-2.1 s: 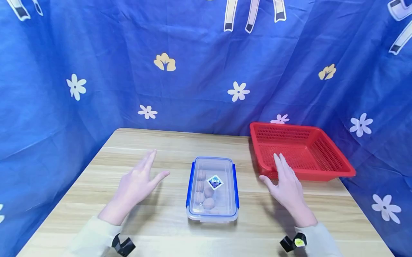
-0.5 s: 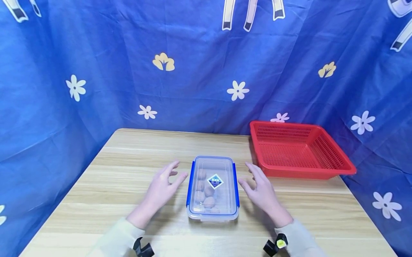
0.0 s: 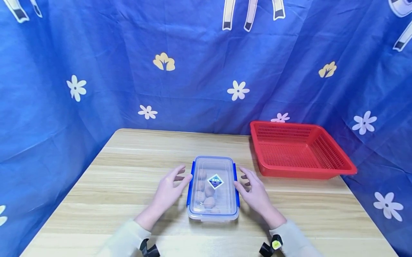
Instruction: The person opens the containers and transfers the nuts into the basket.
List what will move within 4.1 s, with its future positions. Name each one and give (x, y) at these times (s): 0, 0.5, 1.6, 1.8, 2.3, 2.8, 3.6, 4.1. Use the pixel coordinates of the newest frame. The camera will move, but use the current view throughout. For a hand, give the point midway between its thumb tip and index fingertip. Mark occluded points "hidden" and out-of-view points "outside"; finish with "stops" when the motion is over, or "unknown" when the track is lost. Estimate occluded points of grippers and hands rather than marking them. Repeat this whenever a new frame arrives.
right hand: (226, 175) (223, 177) (220, 176) stops

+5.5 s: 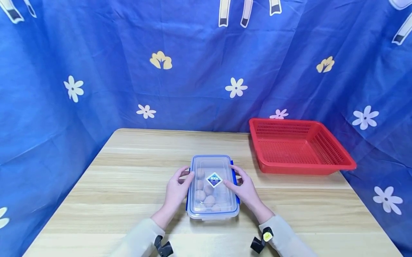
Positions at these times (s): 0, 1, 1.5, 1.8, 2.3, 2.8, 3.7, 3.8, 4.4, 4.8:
right hand: (216, 173) (223, 169) (223, 169) (223, 170) (223, 170) (222, 170) (223, 170) (224, 171) (227, 174) (227, 173)

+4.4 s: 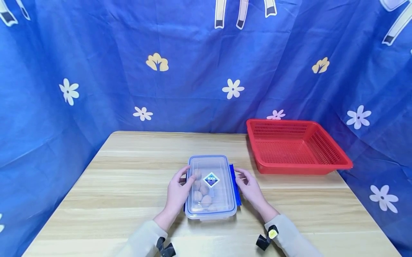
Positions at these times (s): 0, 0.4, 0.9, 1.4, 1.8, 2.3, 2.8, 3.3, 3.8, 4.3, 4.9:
clear plastic lid with blue seal: (210, 185) (210, 185) (210, 185) (211, 184) (211, 184) (211, 184) (211, 183) (211, 181) (211, 179) (208, 177) (189, 174)
left hand: (181, 171) (180, 171) (181, 171) (181, 173) (182, 174) (182, 173) (182, 172) (182, 170) (179, 169) (175, 166) (157, 165)
right hand: (225, 175) (225, 174) (221, 175) (220, 177) (219, 178) (219, 178) (219, 177) (220, 175) (220, 173) (218, 170) (201, 165)

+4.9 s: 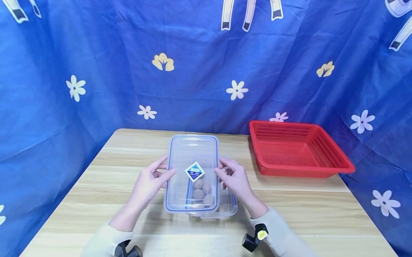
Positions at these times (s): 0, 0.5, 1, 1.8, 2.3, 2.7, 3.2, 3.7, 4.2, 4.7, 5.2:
clear plastic lid with blue seal: (192, 173) (176, 173) (161, 170) (151, 161) (144, 148) (156, 164) (154, 177) (151, 177) (144, 185) (140, 193) (138, 195)
left hand: (161, 163) (142, 162) (127, 162) (114, 163) (113, 171) (117, 179) (114, 182) (112, 170) (111, 170) (108, 178) (108, 181)
right hand: (205, 165) (191, 165) (177, 167) (167, 167) (165, 165) (171, 159) (163, 165) (163, 166) (155, 172) (151, 184) (145, 188)

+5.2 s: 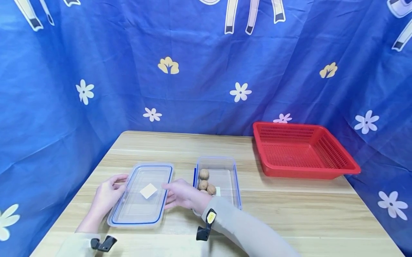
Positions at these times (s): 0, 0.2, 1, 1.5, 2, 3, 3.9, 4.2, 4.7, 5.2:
left hand: (115, 181) (116, 182) (116, 181) (118, 178) (123, 173) (155, 172) (179, 183) (183, 184) stops
right hand: (151, 188) (152, 186) (156, 179) (166, 170) (172, 165) (195, 171) (203, 178) (202, 179) (201, 183) (201, 188)

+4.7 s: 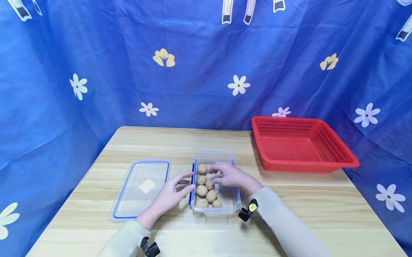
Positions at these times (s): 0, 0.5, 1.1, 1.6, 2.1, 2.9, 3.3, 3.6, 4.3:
brown walnut: (210, 185) (210, 185) (210, 186) (210, 186) (210, 182) (214, 173) (218, 168) (223, 164) (239, 154)
right hand: (199, 178) (198, 183) (198, 187) (198, 187) (198, 184) (202, 174) (206, 169) (210, 166) (228, 155)

